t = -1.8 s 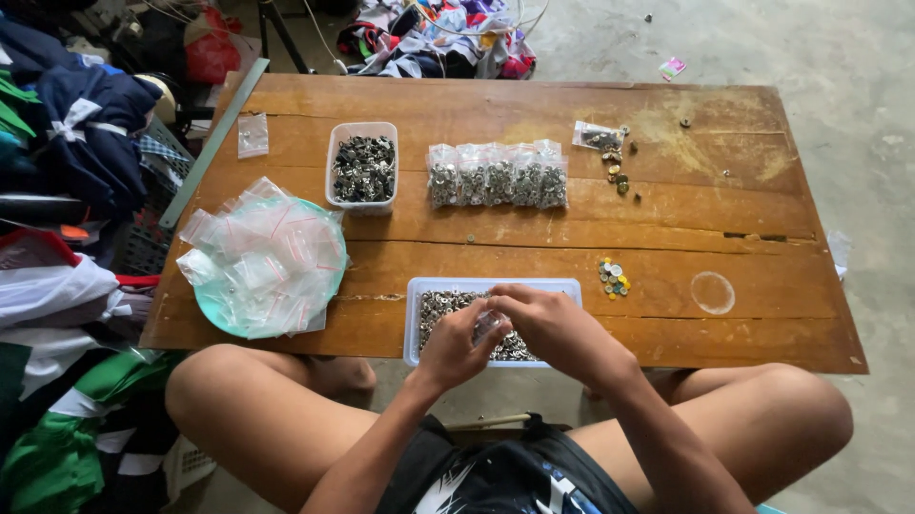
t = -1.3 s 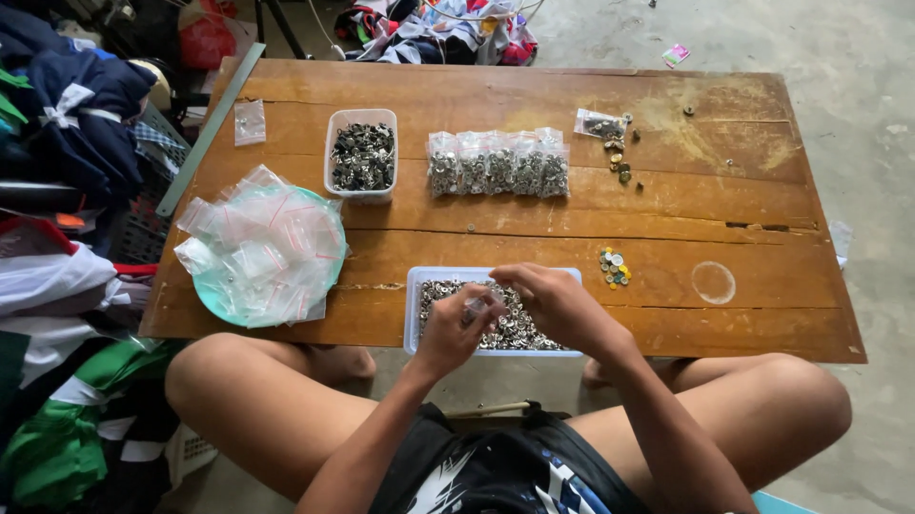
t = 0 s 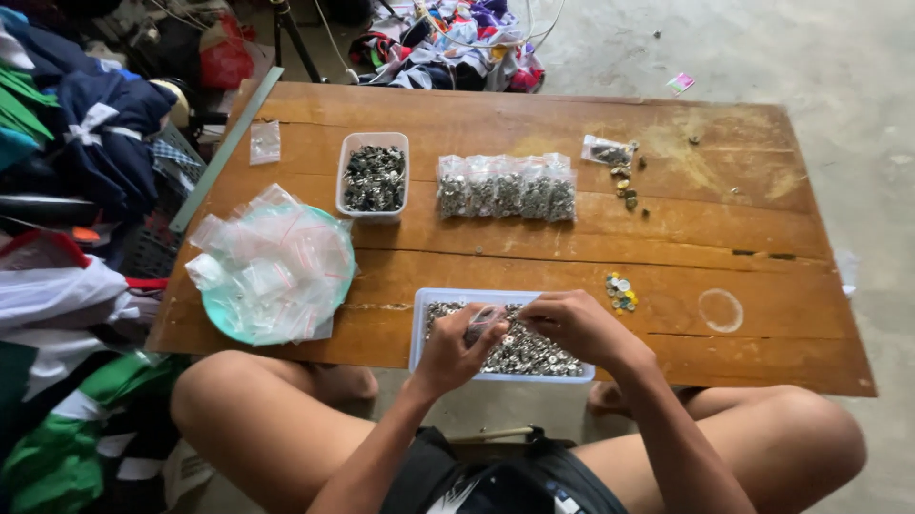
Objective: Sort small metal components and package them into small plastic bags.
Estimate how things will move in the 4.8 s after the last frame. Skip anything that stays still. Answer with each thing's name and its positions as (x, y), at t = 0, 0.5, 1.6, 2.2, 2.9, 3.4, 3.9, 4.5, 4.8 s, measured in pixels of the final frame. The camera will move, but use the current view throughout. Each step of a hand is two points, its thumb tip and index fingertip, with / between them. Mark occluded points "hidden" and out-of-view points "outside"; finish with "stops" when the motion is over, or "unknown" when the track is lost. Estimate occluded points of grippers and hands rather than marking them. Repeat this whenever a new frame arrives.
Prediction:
small clear zip bag of metal parts: (483, 323) (492, 342) (486, 320) (484, 326) (482, 319) (487, 323) (490, 335) stops
left hand: (507, 328)/(502, 317) (520, 344)/(508, 339) (507, 329)/(501, 313) (511, 332)/(501, 319) (505, 321)/(495, 322) (513, 329)/(503, 328) (519, 337)/(508, 336) stops
right hand: (526, 327)/(520, 324) (511, 336)/(502, 333) (523, 349)/(514, 329) (526, 332)/(521, 328) (528, 325)/(523, 328) (528, 318)/(521, 324) (515, 313)/(503, 316) (501, 325)/(501, 327) (497, 329)/(494, 328)

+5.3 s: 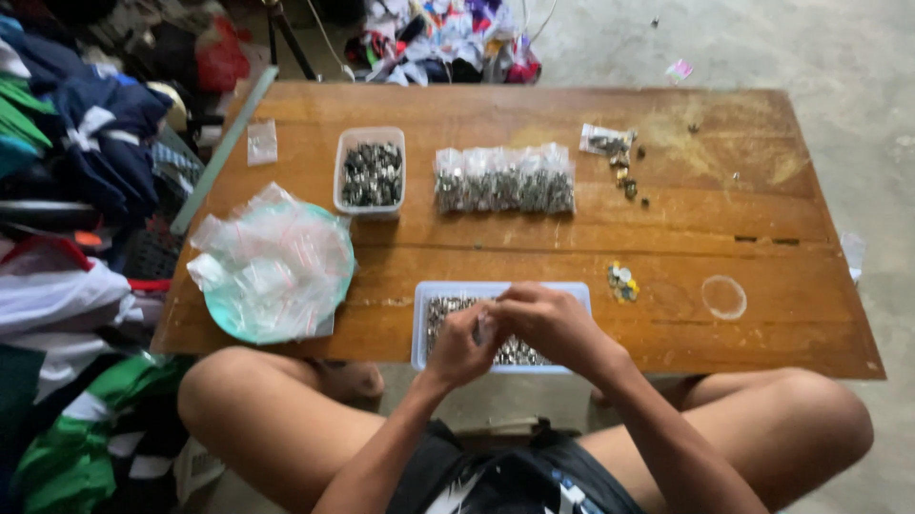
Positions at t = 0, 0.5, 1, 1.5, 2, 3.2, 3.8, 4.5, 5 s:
small clear zip bag of metal parts: (483, 326) (485, 316) (472, 297) (486, 313) (481, 312) (495, 320) (493, 323) (501, 333) (500, 335)
left hand: (501, 312)/(502, 326) (518, 326)/(514, 317) (495, 304)/(492, 297) (507, 333)/(494, 301) (509, 324)/(499, 308) (522, 333)/(506, 305) (517, 330)/(506, 322) (526, 347)/(511, 335) (527, 344)/(509, 336)
right hand: (494, 320)/(497, 321) (502, 322)/(503, 319) (524, 318)/(517, 300) (521, 331)/(512, 322) (528, 334)/(521, 324) (532, 329)/(524, 325) (529, 327)/(525, 327) (516, 324)/(503, 323) (513, 324)/(509, 329)

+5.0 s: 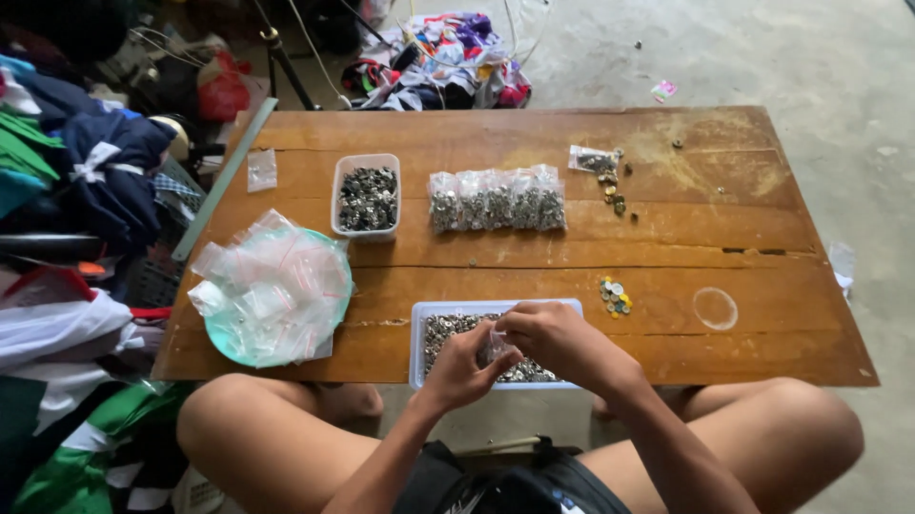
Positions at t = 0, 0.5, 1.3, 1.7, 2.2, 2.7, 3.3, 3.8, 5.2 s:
small clear zip bag of metal parts: (495, 346) (498, 348) (488, 336) (480, 336) (483, 333) (485, 331) (489, 335) (486, 331) (474, 331)
left hand: (521, 354)/(504, 347) (520, 359)/(506, 346) (506, 342)/(504, 337) (496, 329)/(502, 327) (500, 346)/(493, 315) (505, 345)/(493, 316) (515, 356)/(502, 321) (510, 344)/(500, 324) (496, 332)/(490, 326)
right hand: (507, 334)/(504, 340) (514, 333)/(503, 338) (525, 320)/(514, 315) (515, 356)/(511, 343) (517, 345)/(512, 339) (524, 346)/(521, 345) (503, 359)/(515, 336) (519, 346)/(512, 337) (529, 338)/(527, 336)

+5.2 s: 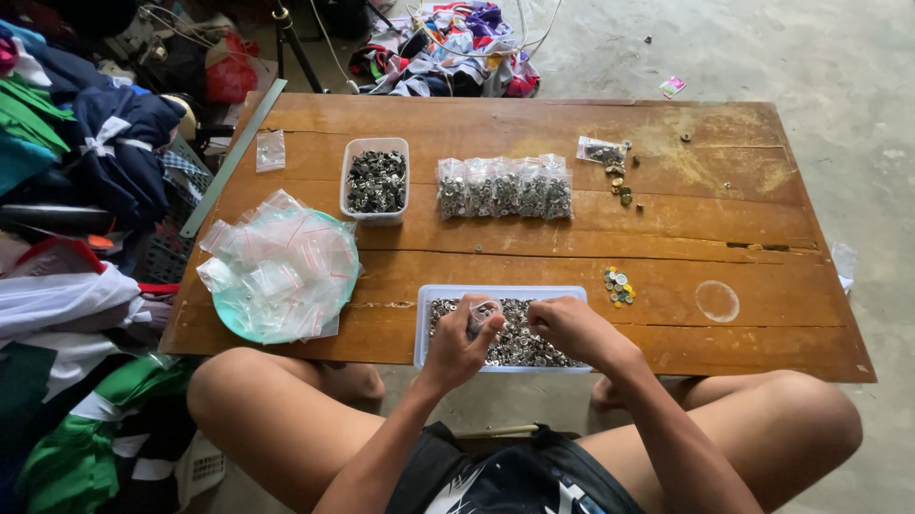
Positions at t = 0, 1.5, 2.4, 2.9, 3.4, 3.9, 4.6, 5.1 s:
small clear zip bag of metal parts: (482, 317) (511, 323) (513, 332) (511, 330) (478, 315) (484, 321) (491, 329) (490, 337)
left hand: (503, 319)/(497, 313) (534, 331)/(521, 319) (531, 346)/(531, 321) (534, 339)/(524, 332) (507, 315)/(498, 307) (508, 329)/(501, 317) (517, 336)/(503, 323) (520, 345)/(507, 332)
right hand: (535, 327)/(533, 326) (534, 308)/(520, 301) (526, 322)/(512, 318) (521, 316)/(506, 307) (529, 352)/(519, 334) (532, 330)/(529, 330) (518, 317)/(519, 313) (496, 324)/(505, 322)

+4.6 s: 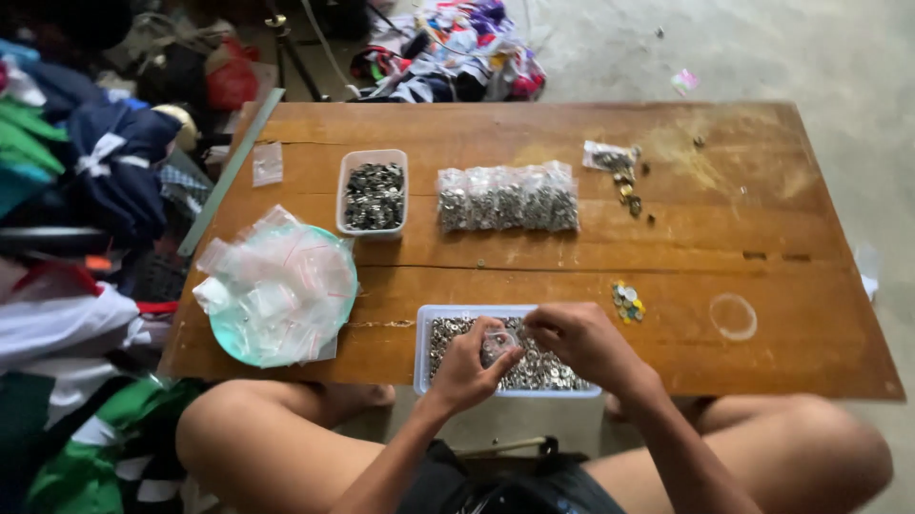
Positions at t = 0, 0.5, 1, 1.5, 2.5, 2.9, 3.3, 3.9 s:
small clear zip bag of metal parts: (497, 346) (498, 354) (498, 347) (503, 344) (504, 344) (498, 324) (503, 336) (497, 345)
left hand: (524, 354)/(510, 339) (528, 364)/(514, 348) (523, 351)/(516, 336) (526, 354)/(521, 344) (533, 376)/(521, 366) (519, 344)/(513, 334) (522, 361)/(517, 345) (520, 364)/(521, 351)
right hand: (526, 335)/(527, 330) (503, 342)/(512, 339) (510, 347)/(512, 335) (521, 343)/(516, 345) (527, 345)/(517, 342) (516, 329)/(504, 319) (525, 343)/(514, 337) (521, 359)/(513, 347)

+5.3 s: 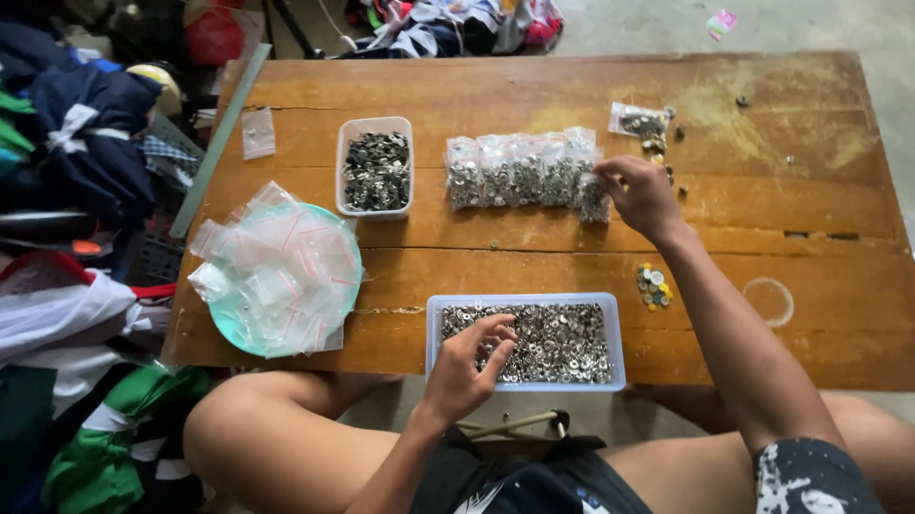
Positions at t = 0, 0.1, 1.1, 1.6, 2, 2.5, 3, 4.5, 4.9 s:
small empty clear zip bag: hidden hidden hidden hidden hidden hidden hidden (509, 299) (513, 318)
left hand: (512, 342)/(515, 316) (507, 340)/(512, 317) (467, 327)/(472, 302) (352, 244)/(338, 225) (332, 259)/(323, 236) (320, 247)/(309, 233) (317, 239)/(293, 234) (500, 308)/(511, 276) (502, 316)/(511, 297)
right hand: (602, 177)/(594, 169) (609, 175)/(601, 160) (595, 205)/(615, 161) (630, 211)/(643, 170) (555, 294)/(550, 254) (539, 304)/(528, 274) (538, 309)/(522, 279) (520, 318)/(529, 257) (532, 308)/(529, 298)

